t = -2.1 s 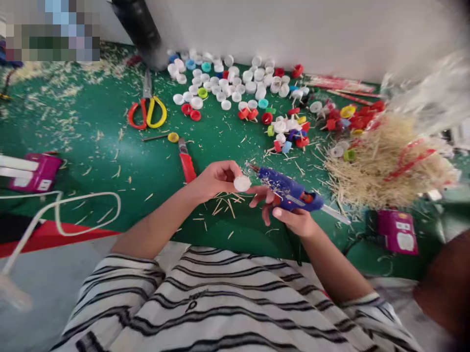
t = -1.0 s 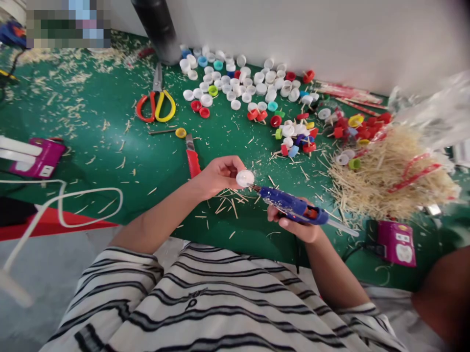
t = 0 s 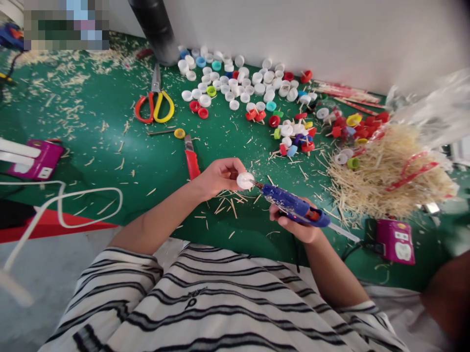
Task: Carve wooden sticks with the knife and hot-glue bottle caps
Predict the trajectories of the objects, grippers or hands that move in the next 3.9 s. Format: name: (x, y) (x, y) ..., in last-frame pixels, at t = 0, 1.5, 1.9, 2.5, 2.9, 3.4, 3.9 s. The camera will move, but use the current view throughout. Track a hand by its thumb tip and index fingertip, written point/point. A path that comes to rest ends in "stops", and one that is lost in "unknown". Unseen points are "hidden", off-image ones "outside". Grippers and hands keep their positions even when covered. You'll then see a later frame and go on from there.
blue hot glue gun: (293, 205) (341, 174) (311, 161) (292, 151) (311, 188) (325, 195) (329, 197)
white bottle cap: (246, 181) (193, 126) (188, 123) (218, 136) (229, 137) (280, 118) hidden
left hand: (246, 189)/(239, 178) (202, 136)/(191, 128) (197, 132)/(185, 128) (221, 144)/(213, 138) (231, 147)/(223, 140) (275, 127)/(275, 119) (274, 130)/(280, 127)
right hand: (277, 220)/(273, 215) (305, 176)/(311, 174) (290, 168)/(294, 164) (288, 164)/(289, 156) (303, 199)/(304, 191) (308, 202)/(309, 198) (311, 201)/(312, 196)

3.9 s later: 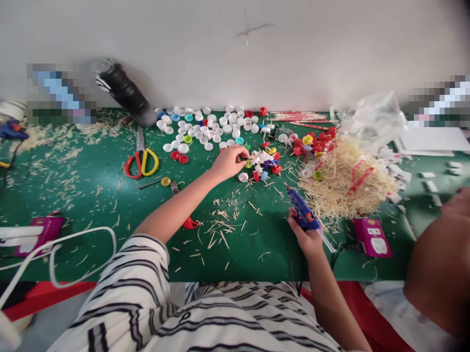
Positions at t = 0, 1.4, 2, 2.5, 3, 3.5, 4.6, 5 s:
blue hot glue gun: (303, 210) hidden (273, 225) (270, 220) (269, 220) (268, 221) (272, 232) (271, 234)
red utility knife: (185, 215) (182, 211) (191, 215) (164, 205) (160, 208) stops
yellow bottle cap: (166, 181) (166, 181) (166, 181) (166, 181) (165, 181) (185, 185) (238, 210) (239, 211)
left hand: (244, 163)/(247, 160) (189, 215)/(183, 203) (199, 215)/(194, 211) (166, 209)/(164, 200) (169, 186)/(164, 177) (189, 189)/(190, 178) (242, 222)/(242, 205) (243, 223)/(242, 207)

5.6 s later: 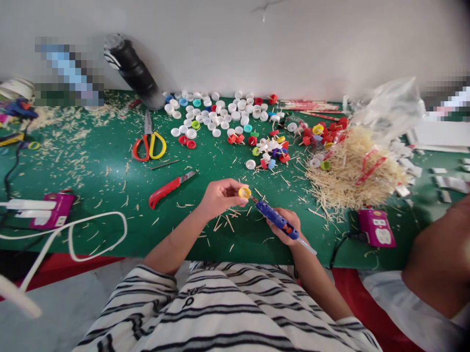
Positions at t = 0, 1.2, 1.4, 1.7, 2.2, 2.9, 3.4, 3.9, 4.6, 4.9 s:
blue hot glue gun: (277, 219) (271, 220) (274, 219) (269, 223) (264, 224) (262, 223) (262, 223) (274, 221) (292, 219) (305, 198)
yellow bottle cap: (245, 193) (233, 184) (235, 190) (241, 195) (242, 195) (240, 192) (239, 191) (227, 182) (232, 188) (233, 189)
left hand: (248, 204)/(247, 189) (237, 195)/(232, 182) (240, 202)/(234, 188) (244, 207)/(240, 193) (245, 205)/(244, 193) (243, 200)/(241, 191) (242, 199)/(241, 190) (228, 187)/(230, 181) (239, 200)/(229, 184) (240, 201)/(230, 185)
right hand: (271, 225)/(266, 220) (267, 227)/(261, 217) (268, 224)/(267, 215) (270, 231)/(263, 214) (264, 223)/(259, 214) stops

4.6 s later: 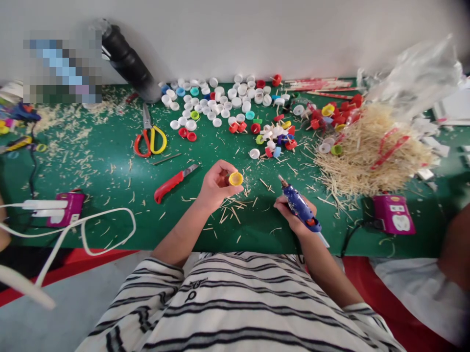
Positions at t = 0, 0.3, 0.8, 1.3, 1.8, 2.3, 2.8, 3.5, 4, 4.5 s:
blue hot glue gun: (301, 208) (314, 187) (300, 187) (283, 196) (286, 197) (285, 198) (293, 199) (285, 208) (272, 219) (282, 221)
yellow bottle cap: (236, 179) (236, 180) (242, 182) (248, 187) (246, 191) (243, 191) (244, 190) (247, 194) (229, 180) (244, 187)
left hand: (244, 191)/(232, 175) (244, 192)/(233, 176) (248, 193)/(240, 177) (253, 200)/(246, 183) (251, 203)/(244, 187) (248, 205)/(239, 188) (249, 202)/(238, 186) (252, 206)/(240, 192) (237, 193)/(222, 180) (247, 197)/(244, 186)
right hand: (277, 205)/(280, 203) (294, 204)/(292, 199) (298, 204)/(288, 205) (285, 207)/(270, 211) (285, 208)/(272, 211) (283, 210)/(271, 210) (291, 211)/(275, 213) (276, 218)/(267, 214) (265, 227)/(264, 217) (271, 218)/(271, 213)

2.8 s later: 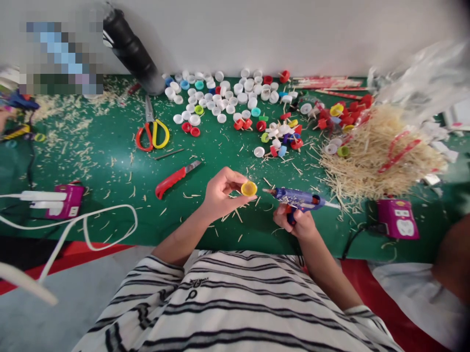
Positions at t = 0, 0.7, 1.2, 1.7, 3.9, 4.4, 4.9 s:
blue hot glue gun: (298, 199) (289, 208) (275, 219) (286, 222) hidden (291, 201) (293, 200)
yellow bottle cap: (249, 189) (252, 193) (234, 178) (249, 185) (247, 180) (258, 186) (270, 198)
left hand: (254, 201)/(243, 185) (256, 205)/(245, 190) (242, 191)/(227, 178) (252, 196)/(249, 184) (253, 193)/(243, 176) (259, 198)/(264, 180) (265, 206)/(276, 190)
right hand: (296, 212)/(279, 213) (279, 219)/(270, 214) (268, 227)/(268, 217) (274, 218)/(274, 213) unknown

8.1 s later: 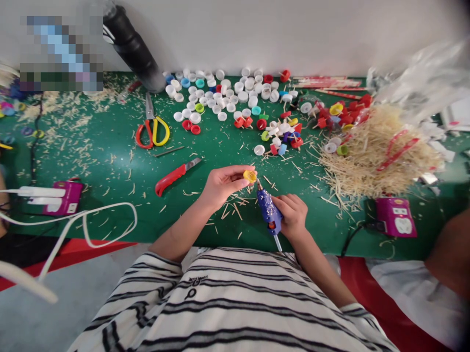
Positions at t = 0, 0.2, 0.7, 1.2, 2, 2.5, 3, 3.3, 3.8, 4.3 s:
blue hot glue gun: (269, 210) (266, 211) (300, 203) (294, 197) (292, 198) (292, 198) (293, 199) (292, 199) (291, 194) (294, 197)
yellow bottle cap: (250, 176) (249, 173) (250, 174) (254, 182) (254, 185) (253, 186) (253, 188) (253, 190) (250, 186) (251, 187)
left hand: (250, 183)/(252, 169) (249, 181)/(250, 166) (250, 184)/(251, 167) (255, 194)/(255, 175) (255, 197)/(254, 179) (254, 199)/(254, 179) (252, 202)/(252, 182) (251, 203)/(252, 182) (249, 200)/(246, 179) (250, 199)/(249, 182)
right hand: (271, 208)/(264, 198) (268, 209)/(261, 200) (275, 206)/(274, 202) (293, 208)/(273, 210) (288, 210)/(272, 211) (288, 209)/(273, 212) (288, 209)/(273, 210) (289, 210)/(274, 210) (290, 206)/(275, 207) (295, 209)/(276, 212)

